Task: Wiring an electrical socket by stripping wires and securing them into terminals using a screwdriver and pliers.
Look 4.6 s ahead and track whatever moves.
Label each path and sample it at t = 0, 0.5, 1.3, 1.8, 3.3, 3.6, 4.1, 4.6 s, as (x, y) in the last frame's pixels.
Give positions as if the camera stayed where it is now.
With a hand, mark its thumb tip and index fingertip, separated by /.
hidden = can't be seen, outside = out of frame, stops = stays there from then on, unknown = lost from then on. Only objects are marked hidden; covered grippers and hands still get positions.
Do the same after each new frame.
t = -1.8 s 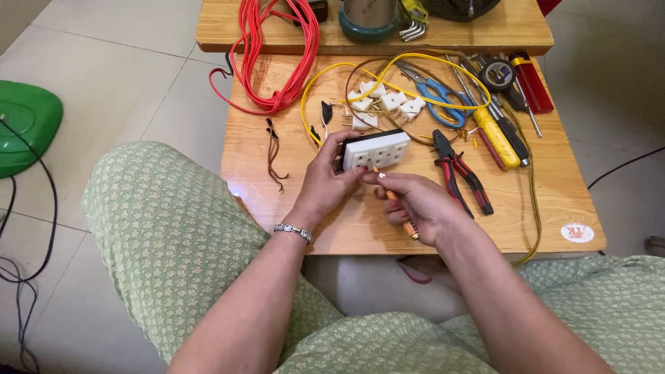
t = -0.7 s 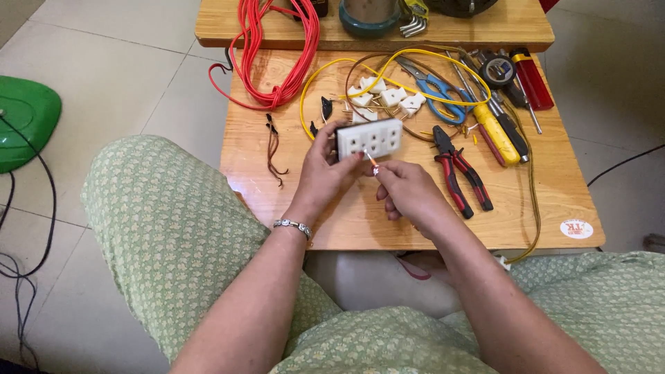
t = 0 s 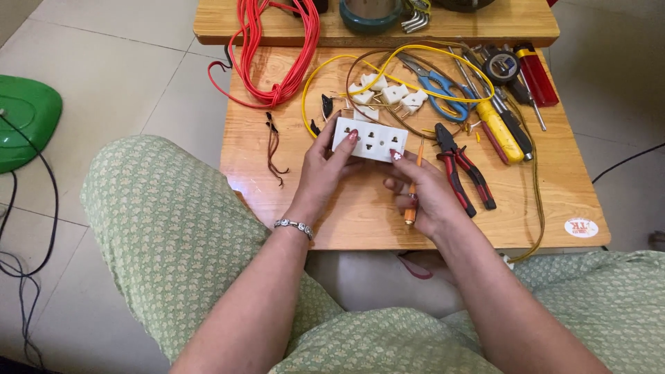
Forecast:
white socket box: (370, 140) (374, 121) (342, 124) (339, 124) (341, 123) stops
orange tester screwdriver: (415, 183) (411, 174) (394, 165) (396, 161) (390, 159) (391, 159) (395, 158) (401, 146)
left hand: (354, 133)/(337, 113) (378, 155)/(355, 143) (364, 139)/(347, 136) (363, 141)/(346, 135) (364, 148)/(348, 137) (363, 150)/(349, 135) (370, 148)/(355, 140) (368, 142)/(353, 136)
right hand: (395, 157)/(396, 156) (397, 146)/(398, 148) (392, 177)/(385, 147) (395, 170)/(391, 157) (386, 166)/(383, 155) (392, 166)/(386, 156) (392, 162)/(389, 152) (401, 156)/(401, 149)

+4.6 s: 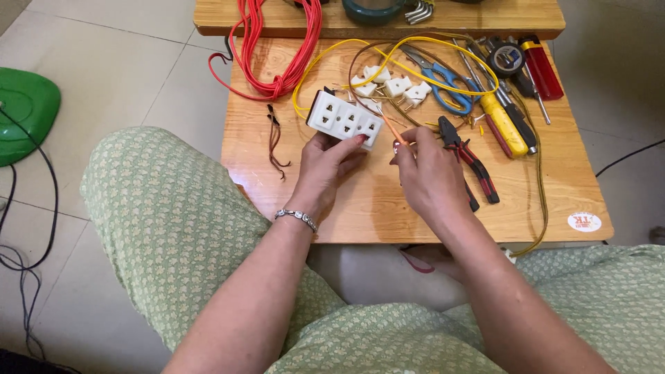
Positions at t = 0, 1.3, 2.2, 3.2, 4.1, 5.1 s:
orange tester screwdriver: (401, 141) (394, 141) (392, 149) (393, 152) (392, 157) (390, 171)
right hand: (402, 152)/(401, 144) (394, 154)/(390, 145) (391, 158)/(389, 145) (389, 159)/(386, 145) (390, 163)/(386, 154) (379, 157)/(371, 156)

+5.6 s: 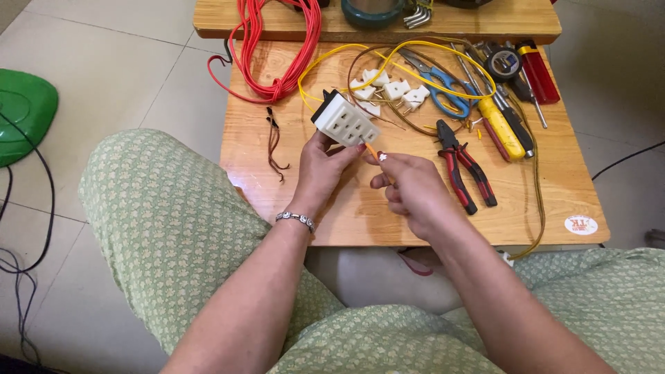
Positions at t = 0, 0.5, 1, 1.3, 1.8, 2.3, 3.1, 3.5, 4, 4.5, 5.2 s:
white socket box: (345, 122) (346, 122) (344, 121) (348, 123) (349, 122) (351, 126) (351, 124) (351, 125) (351, 124) (363, 136) (371, 138)
orange tester screwdriver: (383, 168) (382, 160) (389, 175) (383, 163) (386, 173) (394, 182) (393, 180) (395, 178) (406, 174) (408, 168) (366, 156)
left hand: (369, 148)/(351, 130) (368, 148)/(351, 132) (365, 147)/(349, 131) (366, 152)/(352, 133) (368, 154)/(355, 134) (367, 158)/(355, 137) (369, 156)/(356, 137) (366, 156)/(354, 136) (368, 143)/(352, 137) (384, 146)/(370, 167) (362, 148)/(362, 143)
right hand: (381, 158)/(370, 160) (382, 163)/(377, 159) (381, 156)/(375, 158) (387, 163)/(380, 155) (377, 163)/(373, 161) (381, 164)/(370, 164) (380, 162)/(370, 161) (382, 158)/(375, 162) (401, 153)/(387, 151) (401, 156)/(399, 149) (375, 174)/(385, 160)

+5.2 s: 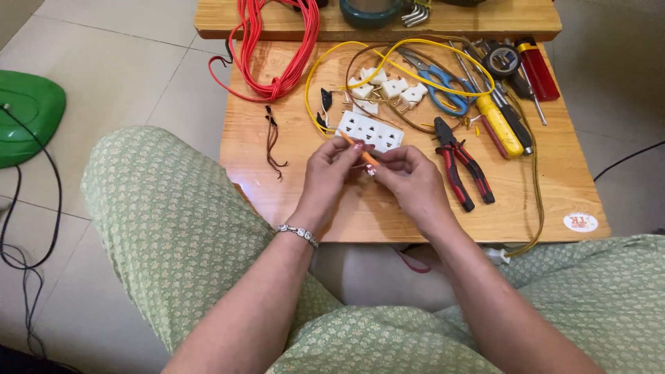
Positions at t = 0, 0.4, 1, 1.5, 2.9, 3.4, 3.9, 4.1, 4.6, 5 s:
white socket box: (370, 134) (370, 134) (370, 134) (370, 134) (367, 137) (384, 145) stops
orange tester screwdriver: (365, 155) (361, 159) (360, 157) (361, 160) (411, 142) (422, 139) (420, 138) (423, 131) hidden hidden
yellow wire: (391, 51) (391, 51) (391, 51) (391, 51) (391, 51) (391, 51) (391, 51) (391, 51) (409, 65) (425, 87)
left hand: (360, 146)/(361, 142) (368, 154)/(365, 148) (360, 148)/(360, 145) (361, 150)/(361, 144) (344, 141)/(332, 126) (355, 142)/(342, 129) (369, 103)/(364, 101) (376, 101)/(367, 90) (392, 96)/(383, 89) (407, 142)/(406, 136)
right hand: (373, 173)/(384, 158) (378, 187)/(386, 170) (389, 179)/(391, 173) (390, 182)/(389, 184) (415, 165)/(425, 166) (422, 154)/(422, 152) (416, 161)/(411, 153) (412, 149)/(407, 142) (418, 137)/(412, 134) (418, 136)/(412, 144)

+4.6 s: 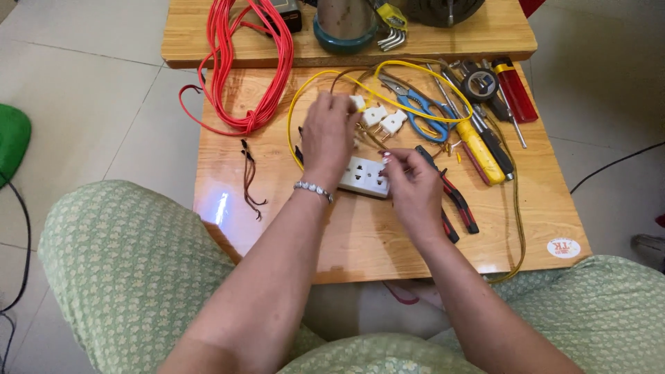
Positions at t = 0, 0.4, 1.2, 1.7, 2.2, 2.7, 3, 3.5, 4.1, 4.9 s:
yellow wire: (374, 88) (390, 112) (390, 129) (377, 129) (376, 130) (380, 128) (381, 130) (374, 130) (356, 123) (357, 124)
red and black pliers: (444, 187) (444, 187) (444, 187) (444, 187) (444, 187) (444, 187) (444, 187) (427, 172) stops
left hand: (361, 117)/(351, 111) (375, 167)/(373, 162) (324, 168)/(321, 158) (305, 155)/(329, 153) (337, 167)/(329, 155) (341, 169)/(333, 156) (346, 176)/(348, 170) (347, 173)/(351, 160) (352, 180)/(348, 174) (352, 180)/(351, 174)
right hand: (387, 160)/(382, 156) (387, 158)/(383, 165) (359, 182)/(361, 180) (373, 176)/(369, 177) (370, 183)/(365, 182) (367, 183)/(367, 182) (363, 181)/(362, 183) (409, 188)/(454, 169) (420, 200)/(451, 184) (422, 193)/(446, 187)

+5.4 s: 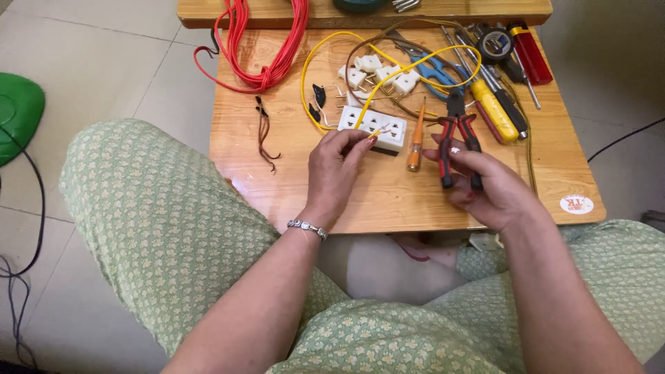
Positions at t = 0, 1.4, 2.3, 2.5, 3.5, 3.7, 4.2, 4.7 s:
yellow wire: (380, 84) (394, 93) (393, 80) (392, 82) (403, 95) stops
red and black pliers: (458, 135) (375, 159) (398, 156) (401, 154) (449, 131) (450, 131) (458, 135) (452, 137)
left hand: (371, 142)/(369, 137) (372, 119)/(376, 129) (374, 109)/(370, 98) (367, 113)/(368, 104) (395, 142)/(392, 138) (396, 137)/(394, 135) (399, 151)/(398, 146) (393, 138)/(394, 138)
right hand: (453, 153)/(439, 137) (356, 197)/(395, 148) (389, 180)/(382, 171) (391, 175)/(388, 165) (415, 141)/(428, 125) (414, 140)/(427, 124) (422, 146)/(435, 131) (417, 144)/(432, 131)

